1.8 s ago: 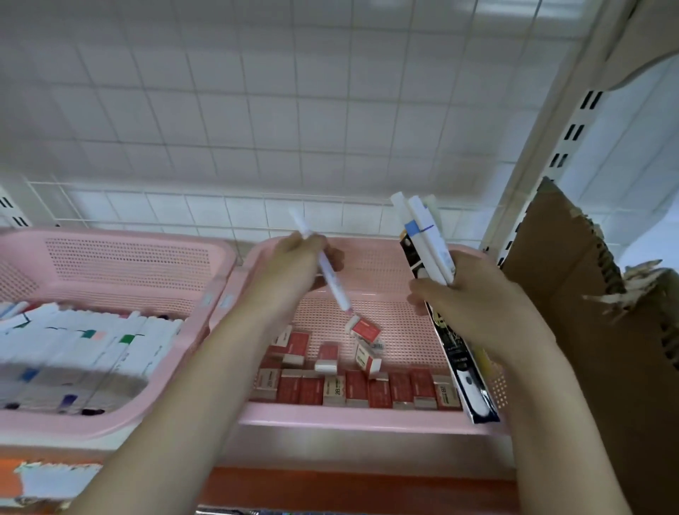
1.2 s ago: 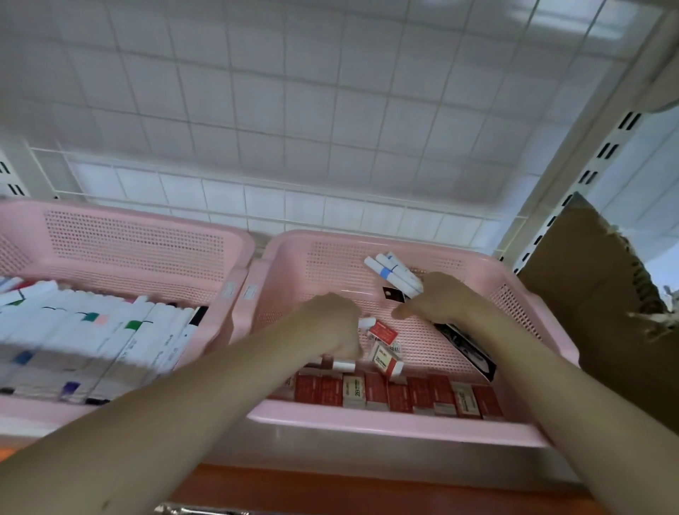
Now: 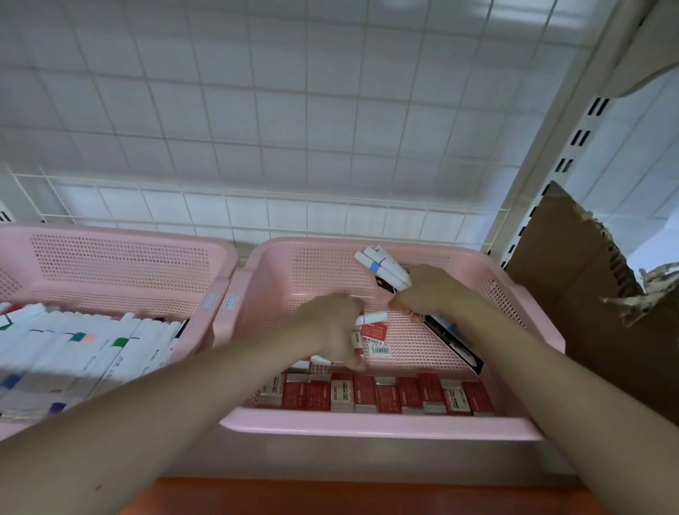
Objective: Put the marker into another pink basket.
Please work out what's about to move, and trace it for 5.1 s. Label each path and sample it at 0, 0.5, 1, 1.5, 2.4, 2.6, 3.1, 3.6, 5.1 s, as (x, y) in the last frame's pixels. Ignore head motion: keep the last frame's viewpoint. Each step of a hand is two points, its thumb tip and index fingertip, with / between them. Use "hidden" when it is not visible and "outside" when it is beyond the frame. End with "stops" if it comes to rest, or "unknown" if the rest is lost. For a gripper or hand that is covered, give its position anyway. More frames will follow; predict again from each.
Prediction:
white marker with pink band: (365, 320) (338, 323) (330, 332) (317, 329) (75, 240) outside outside outside hidden
white marker with blue band: (387, 275) (366, 306) (352, 325) (348, 305) (198, 220) (37, 220) outside outside outside
white marker with purple end: (390, 267) (369, 298) (356, 318) (355, 298) (191, 210) (8, 211) outside outside outside
black pen refill pack: (433, 325) (422, 345) (416, 360) (401, 348) (275, 333) (144, 333) (44, 341) (63, 350) (26, 314)
yellow pen refill pack: hidden hidden hidden hidden (209, 193) (162, 245) (53, 366) (76, 372) outside
red and white eraser: (373, 332) (378, 344) (367, 360) (365, 359) hidden hidden hidden hidden hidden
red and white eraser: (356, 342) (344, 353) (344, 357) (344, 357) hidden hidden hidden hidden hidden
left hand: (364, 368)/(364, 318) (348, 356)/(334, 339) (313, 333)/(313, 341) (291, 330)/(298, 333) (83, 243)/(102, 245) outside outside outside outside
right hand: (393, 306)/(398, 299) (373, 344)/(381, 320) (357, 363)/(349, 342) (349, 340)/(348, 323) (207, 261)/(227, 266) (87, 266)/(104, 259) (17, 288)/(24, 275) (33, 301)/(47, 290) outside

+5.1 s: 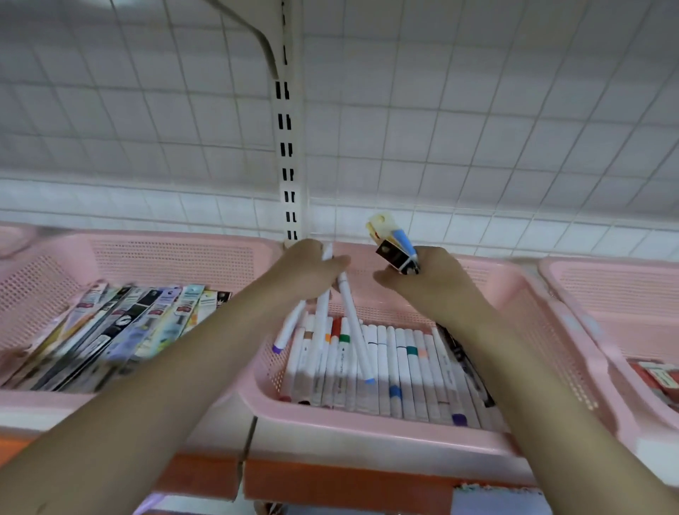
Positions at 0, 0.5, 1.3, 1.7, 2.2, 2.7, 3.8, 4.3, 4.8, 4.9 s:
white marker with blue band: (321, 310) (328, 298) (342, 362) (342, 362) (342, 362) (342, 362) (342, 362) (342, 362) hidden hidden
white marker with purple end: (293, 316) (301, 307) (310, 322) (303, 357) (301, 349) (301, 349) (301, 349) (301, 349) hidden hidden
white marker with light blue end: (355, 327) (396, 329) (393, 349) (383, 352) hidden hidden hidden hidden hidden hidden
white marker with blue cap: (405, 244) (410, 266) (396, 273) (386, 274) (324, 293) (333, 281) (360, 366) (357, 357) stops
black pen refill pack: (443, 332) (444, 343) (436, 345) (430, 345) (374, 354) (351, 302) (453, 352) (446, 323) (271, 276) (244, 271)
pale pink pen refill pack: hidden hidden hidden hidden hidden hidden hidden (406, 329) (151, 268) (88, 253)
yellow pen refill pack: (379, 228) (384, 248) (375, 261) (366, 266) (303, 287) hidden (409, 263) (408, 266) (234, 221) (202, 209)
left hand: (347, 253)/(337, 273) (347, 248)/(337, 263) (358, 269)/(330, 290) (331, 300)/(322, 282) (278, 258)/(280, 252) (339, 257)/(330, 284) (378, 302)/(365, 307) (343, 250)/(347, 260) (146, 199)/(150, 223) (85, 185)/(88, 207)
right hand: (376, 271)/(399, 280) (384, 302)/(391, 293) (388, 308)/(389, 288) (375, 314)/(381, 289) (317, 318)/(330, 324) (345, 294)/(352, 293) (417, 299)/(426, 305) (401, 271)/(399, 281) (239, 220)/(234, 229) (210, 212)/(213, 218)

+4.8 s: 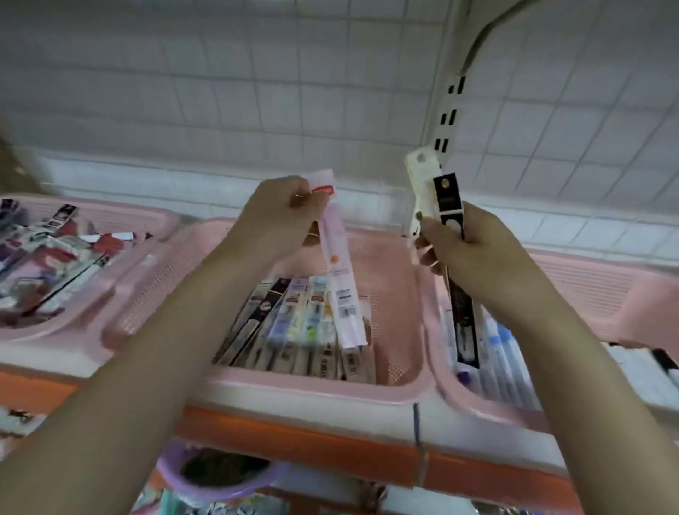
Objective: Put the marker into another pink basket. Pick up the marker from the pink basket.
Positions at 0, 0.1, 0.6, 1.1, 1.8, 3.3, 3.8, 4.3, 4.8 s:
black pen refill pack: (457, 274) (423, 268) (363, 299) (358, 325) (358, 329) (379, 345) hidden hidden hidden
pale pink pen refill pack: (336, 260) (276, 243) (300, 290) (319, 306) (323, 311) stops
yellow pen refill pack: (429, 218) (399, 205) (343, 292) (341, 333) (339, 315) stops
bunch of black and pink refill packs: hidden hidden hidden hidden hidden outside outside outside (22, 229)
left hand: (323, 192)/(320, 215) (261, 176)/(257, 197) (285, 260)/(299, 251) (304, 276)/(315, 264) (297, 305)/(290, 288) (271, 297)/(250, 298) (66, 225)/(71, 229) outside outside
right hand: (424, 217)/(415, 226) (393, 207)/(384, 213) (347, 264)/(345, 266) (336, 321)/(345, 323) (345, 314)/(352, 320) (340, 309)/(352, 321) (122, 242)/(118, 256) (47, 261)/(83, 244) (37, 266)/(115, 249)

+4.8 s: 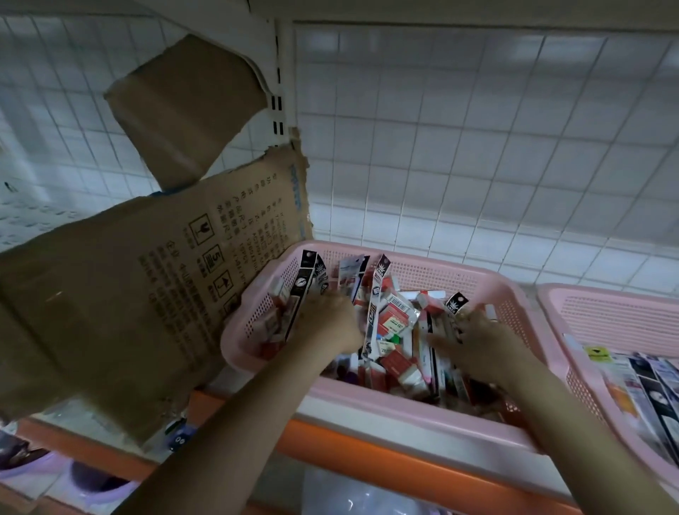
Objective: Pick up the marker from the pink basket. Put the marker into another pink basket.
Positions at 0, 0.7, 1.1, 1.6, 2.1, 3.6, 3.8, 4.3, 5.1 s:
bunch of black and pink refill packs: (348, 281) (343, 300) (336, 284) (340, 289) (348, 293) (330, 287) (338, 272) (499, 260) outside
green pen refill pack: hidden (442, 325) (443, 300) (381, 295) (444, 297) (431, 298) (425, 311) outside hidden
left hand: (357, 329)/(337, 320) (350, 314)/(340, 310) (336, 302)/(324, 267) (363, 326)/(333, 321) (351, 323)/(344, 318) (340, 298)/(318, 282) (353, 277)/(344, 279) (563, 274)/(548, 306) outside
right hand: (422, 331)/(469, 313) (425, 337)/(451, 344) (456, 313)/(457, 311) (385, 327)/(385, 277) (424, 317)/(459, 324) (416, 335)/(429, 329) (418, 354)/(425, 353) outside outside

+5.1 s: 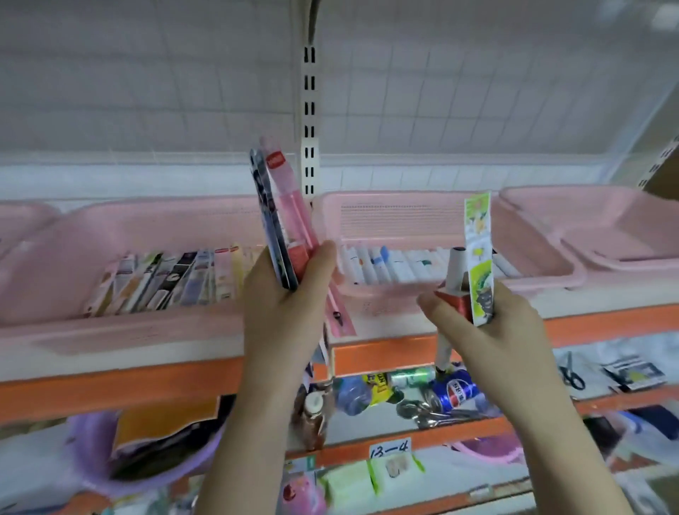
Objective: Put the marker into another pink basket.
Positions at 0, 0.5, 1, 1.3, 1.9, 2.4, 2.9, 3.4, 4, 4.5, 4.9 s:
bunch of black and pink refill packs: (292, 250) (478, 189) (638, 171) (666, 182) (624, 221) (614, 192) (598, 179) (591, 189) (590, 193) (605, 228) (580, 204)
green pen refill pack: (480, 271) outside outside outside outside outside (637, 196) (610, 218) (623, 198) (637, 205) (623, 212)
white marker with black end: (450, 310) (651, 226) outside outside outside outside (663, 227) (645, 246) (641, 227) (675, 233) hidden
red and white eraser: (298, 260) (485, 206) (649, 184) (678, 189) (656, 220) (641, 242) (641, 242) (613, 244) (617, 237) stops
red and white eraser: (454, 303) (643, 228) outside outside outside (674, 213) (621, 212) (599, 232) (620, 237) stops
left hand: (326, 244)/(334, 267) (492, 195)/(492, 220) (661, 178)/(654, 188) outside/(673, 191) (650, 195)/(604, 218) (625, 179)/(618, 193) (610, 161)/(604, 181) (605, 180)/(603, 190) (603, 189)/(602, 198) (634, 255)/(594, 240) (594, 233)/(581, 223)
right hand: (422, 296)/(446, 325) (626, 214)/(642, 237) outside outside outside outside (630, 214)/(638, 220) (605, 231)/(600, 240) (622, 220)/(634, 220) (628, 210)/(636, 225) (623, 217)/(615, 226)

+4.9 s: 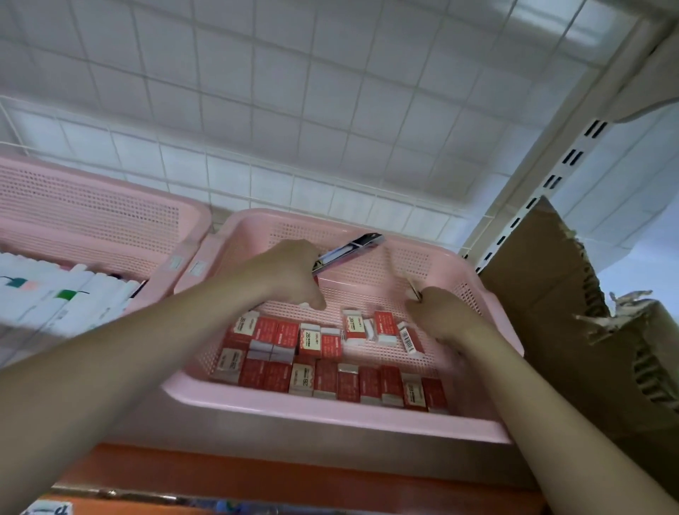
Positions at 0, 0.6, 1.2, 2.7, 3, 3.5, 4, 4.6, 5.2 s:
bunch of black and pink refill packs: (324, 261) (370, 292) (373, 306) (378, 320) (382, 274) (395, 300) (323, 281) (326, 291) (330, 314)
green pen refill pack: (412, 289) (412, 307) (409, 316) (443, 289) (459, 284) (462, 295) (388, 317) (425, 311) (413, 328)
white marker with black end: hidden hidden hidden (445, 282) (463, 277) (465, 288) (385, 310) hidden hidden
red and white eraser: (354, 325) (379, 325) (385, 327) (377, 347) stops
red and white eraser: (385, 326) (410, 345) (413, 351) (419, 347) (419, 347) (419, 347) (392, 350) (399, 352) (399, 352)
red and white eraser: (410, 339) (426, 355) (432, 362) (424, 353) (424, 353) (424, 353) (424, 353) (424, 353) (422, 359)
left hand: (326, 309)/(315, 289) (359, 332)/(350, 302) (361, 340)/(350, 304) (371, 363)/(356, 330) (398, 313)/(381, 297) (385, 328)/(376, 313) (343, 295)/(342, 291) (339, 306)/(332, 305) (336, 328)/(330, 329)
right hand: (404, 296)/(400, 306) (399, 317)/(399, 314) (403, 329)/(412, 332) (432, 318)/(428, 302) (450, 308)/(451, 286) (450, 318)/(450, 306) (383, 353)/(377, 320) (430, 325)/(420, 321) (422, 351)/(420, 357)

